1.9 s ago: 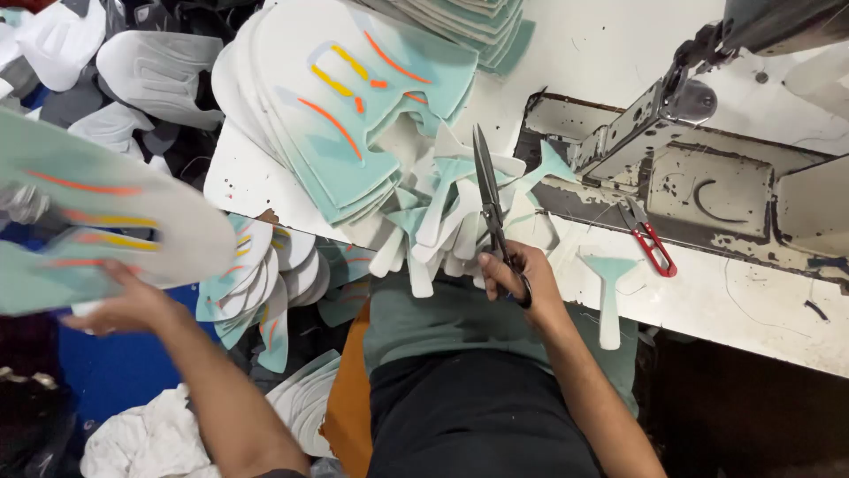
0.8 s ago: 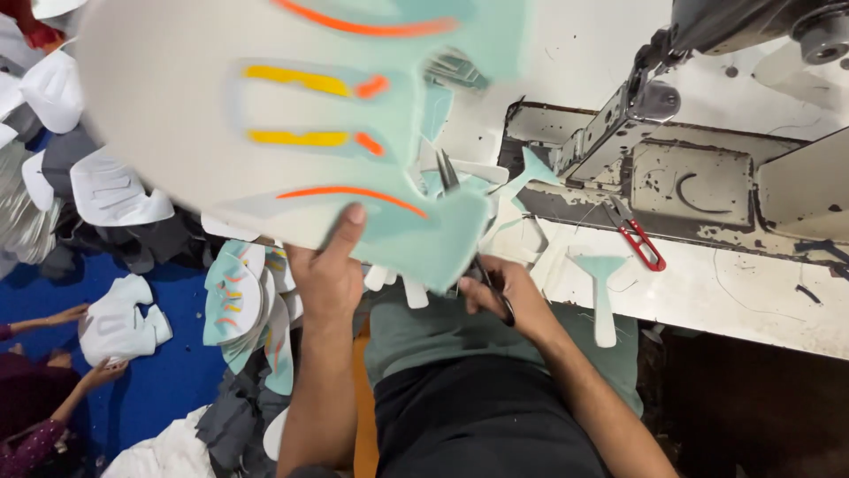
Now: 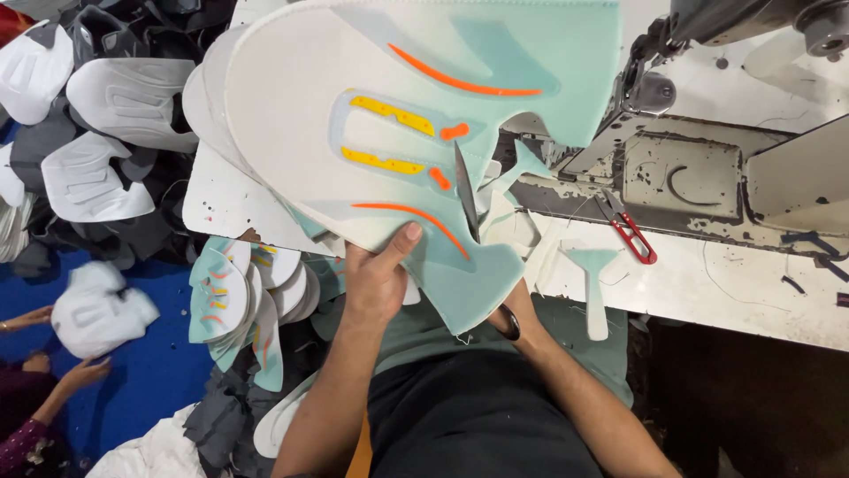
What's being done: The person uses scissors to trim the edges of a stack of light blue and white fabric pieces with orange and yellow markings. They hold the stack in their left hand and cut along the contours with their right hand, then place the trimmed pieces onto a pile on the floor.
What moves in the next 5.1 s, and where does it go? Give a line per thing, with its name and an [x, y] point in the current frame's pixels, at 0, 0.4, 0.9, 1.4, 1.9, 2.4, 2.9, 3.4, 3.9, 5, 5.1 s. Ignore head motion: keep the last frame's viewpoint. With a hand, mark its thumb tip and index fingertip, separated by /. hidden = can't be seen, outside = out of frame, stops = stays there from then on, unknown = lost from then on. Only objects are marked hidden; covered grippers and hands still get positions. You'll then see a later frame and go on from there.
large black scissors: [472, 223] [483, 238] [483, 248] [480, 251] [477, 249] [477, 253] [471, 247] [470, 257] [462, 236] [427, 195] [430, 194]
mint and white shoe upper: [405, 143] [424, 155] [447, 168] [447, 168] [448, 177] [453, 191] [442, 189] [453, 220] [454, 219] [447, 192] [444, 193]
left hand: [414, 228]/[398, 190] [426, 237]/[419, 202] [408, 226]/[406, 207] [404, 221]/[404, 203] [402, 227]/[400, 204] [409, 236]/[409, 214] [386, 202]/[374, 165] [408, 226]/[396, 182] [397, 237]/[398, 213] [362, 238]/[355, 206] [364, 233]/[345, 195]
right hand: [468, 287]/[474, 266] [474, 281]/[478, 281] [487, 295]/[471, 287] [484, 299]/[485, 295] [481, 296]/[482, 295] [478, 294]/[479, 293] [465, 287]/[477, 295] [462, 297]/[449, 270] [453, 294]/[453, 275] [441, 302]/[440, 304] [440, 302]/[437, 310]

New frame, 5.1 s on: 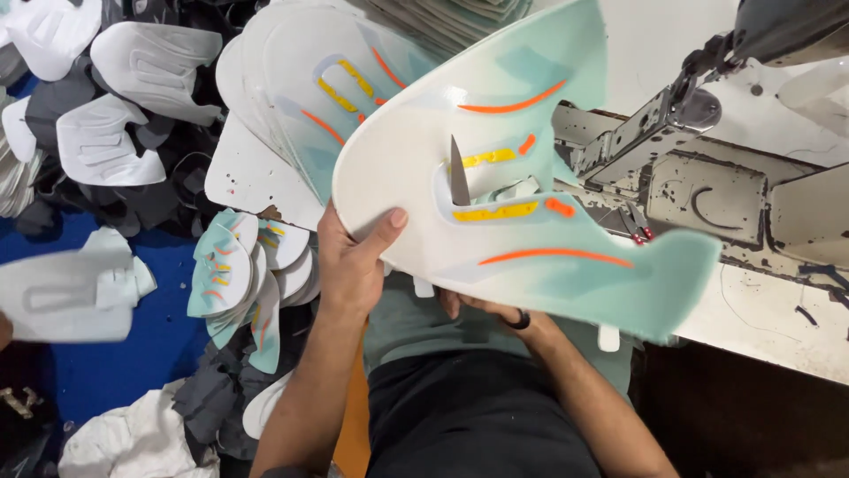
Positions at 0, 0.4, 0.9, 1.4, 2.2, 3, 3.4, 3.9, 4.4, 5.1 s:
large black scissors: [460, 183] [468, 190] [471, 186] [470, 184] [486, 187] [487, 191] [492, 193] [496, 206] [488, 202] [488, 191]
mint and white shoe upper: [491, 179] [506, 196] [510, 186] [506, 158] [486, 159] [483, 184] [499, 209] [498, 232] [478, 246] [491, 257]
left hand: [403, 212]/[384, 173] [418, 219]/[402, 187] [428, 232]/[420, 202] [444, 241]/[432, 196] [437, 202]/[424, 173] [434, 208]/[432, 179] [449, 218]/[450, 192] [448, 228]/[446, 202] [428, 224]/[430, 197] [440, 236]/[443, 206]
right hand: [461, 292]/[454, 300] [466, 287]/[458, 281] [468, 289]/[459, 286] [466, 292]/[463, 288] [485, 289]/[479, 271] [518, 293]/[511, 275] [525, 292]/[518, 271] [521, 275]/[515, 253] [526, 271]/[521, 247] [493, 278]/[504, 241]

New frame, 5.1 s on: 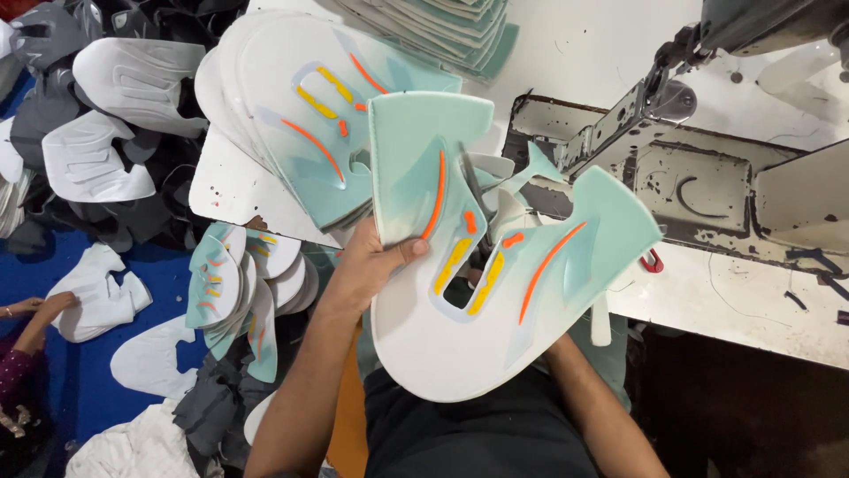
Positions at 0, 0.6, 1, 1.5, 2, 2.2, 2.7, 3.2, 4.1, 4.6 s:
large black scissors: [475, 197] [478, 233] [494, 228] [497, 229] [469, 237] [466, 242] [478, 240] [477, 210] [475, 211] [492, 223]
mint and white shoe upper: [478, 263] [76, 193] hidden hidden hidden hidden hidden hidden hidden hidden
mint and white shoe upper: [325, 98] [325, 98] [325, 98] [360, 103] [324, 114] [314, 121] hidden [441, 116] [438, 141] [451, 157]
left hand: [425, 245]/[428, 214] [36, 257]/[6, 243] [202, 250]/[154, 263] [329, 153]/[257, 135] [296, 166]/[245, 128] [302, 182]/[240, 136] [287, 175]/[262, 140] [370, 191]/[358, 160] [400, 213]/[395, 189] [414, 220]/[411, 195]
right hand: [483, 283]/[493, 245] [469, 264]/[471, 282] [480, 254]/[479, 271] [481, 261]/[485, 282] [464, 283]/[464, 285] [461, 285]/[465, 294] [467, 278]/[474, 291] [469, 301]/[455, 285] [475, 294]/[480, 266] [483, 287]/[485, 282]

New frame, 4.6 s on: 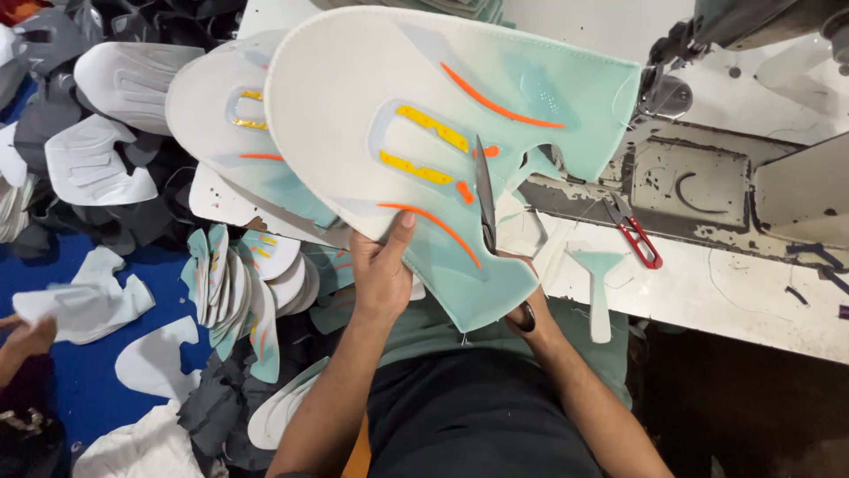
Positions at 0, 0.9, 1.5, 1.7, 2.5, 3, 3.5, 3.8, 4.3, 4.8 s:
large black scissors: [487, 219] [483, 245] [483, 246] [482, 240] [462, 245] stops
mint and white shoe upper: [431, 153] [456, 163] [469, 181] [464, 177] [455, 178] [457, 187] [458, 190] [458, 196] [465, 202] [465, 199]
left hand: [407, 217]/[403, 193] [393, 194]/[368, 151] [406, 205]/[390, 164] [407, 204]/[392, 160] [389, 186]/[360, 171] [383, 185]/[355, 157] [372, 186]/[365, 157] [368, 189]/[359, 155] [378, 188]/[370, 156] [366, 187]/[368, 158]
right hand: [479, 284]/[482, 278] [485, 293]/[482, 290] [477, 289]/[482, 285] [488, 294]/[489, 293] [452, 283]/[466, 274] [453, 289]/[461, 298] stops

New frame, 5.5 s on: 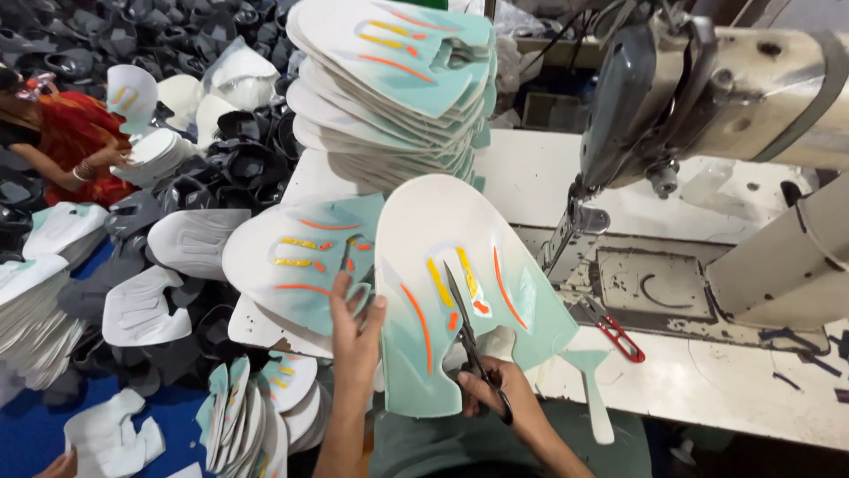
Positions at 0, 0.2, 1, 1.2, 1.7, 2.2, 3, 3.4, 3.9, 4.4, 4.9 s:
mint and white shoe upper: [456, 287] [453, 289] [454, 294] [454, 292] [453, 291] [453, 291] [452, 265] [447, 276] [457, 281] [461, 286] [457, 310]
left hand: [380, 301]/[345, 275] [394, 302]/[373, 275] [399, 299]/[392, 282] [398, 297]/[390, 281] [397, 297]/[390, 281] [405, 293]/[382, 275] [401, 275]/[382, 257] [401, 282]/[386, 266] [414, 290]/[401, 278] [416, 299]/[404, 288] [410, 294]/[400, 269]
right hand: [461, 375]/[470, 390] [460, 378]/[469, 393] [462, 380]/[469, 395] [462, 380]/[469, 394] [462, 378]/[469, 395] [461, 380]/[468, 392] [480, 383]/[470, 385] [480, 380]/[459, 370] [469, 374]/[468, 374] [469, 375]/[478, 384] [461, 376]/[459, 351]

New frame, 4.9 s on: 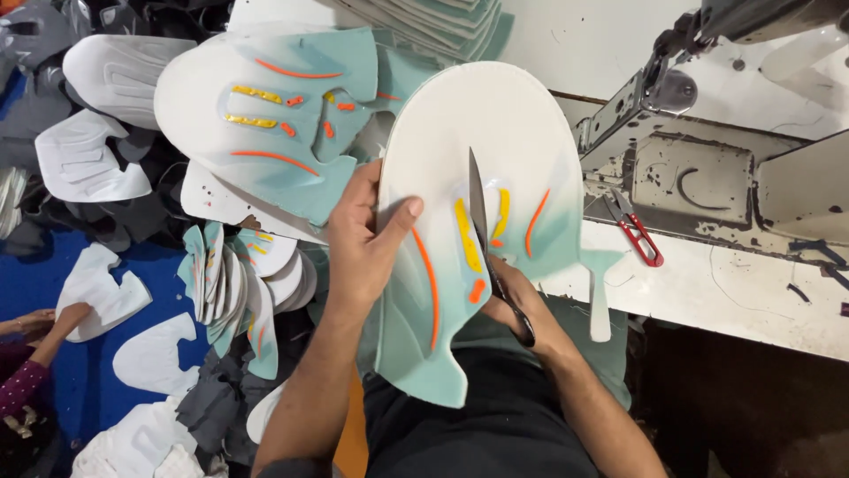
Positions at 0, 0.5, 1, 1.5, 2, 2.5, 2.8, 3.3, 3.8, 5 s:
large black scissors: [486, 250] [471, 199] [453, 186] [454, 199] [452, 196] [457, 202] [469, 198] [463, 188] [471, 190] [482, 196]
mint and white shoe upper: [478, 226] [475, 232] [482, 208] [486, 217] [488, 202] [496, 192] [494, 185] [451, 166] [461, 189] [476, 234]
left hand: [420, 202]/[405, 164] [418, 221]/[405, 191] [402, 236]/[382, 196] [398, 239]/[389, 210] [412, 249]/[403, 219] [409, 250]/[388, 206] [409, 229]/[399, 187] [403, 213]/[392, 184] [413, 227]/[412, 203] [418, 222]/[414, 202]
right hand: [471, 297]/[465, 261] [477, 303]/[466, 263] [476, 306]/[474, 268] [482, 308]/[487, 272] [486, 307]/[494, 273] [465, 299]/[463, 269] [475, 290]/[471, 261] [480, 302]/[476, 265] [491, 291]/[489, 265] [521, 278]/[514, 261]

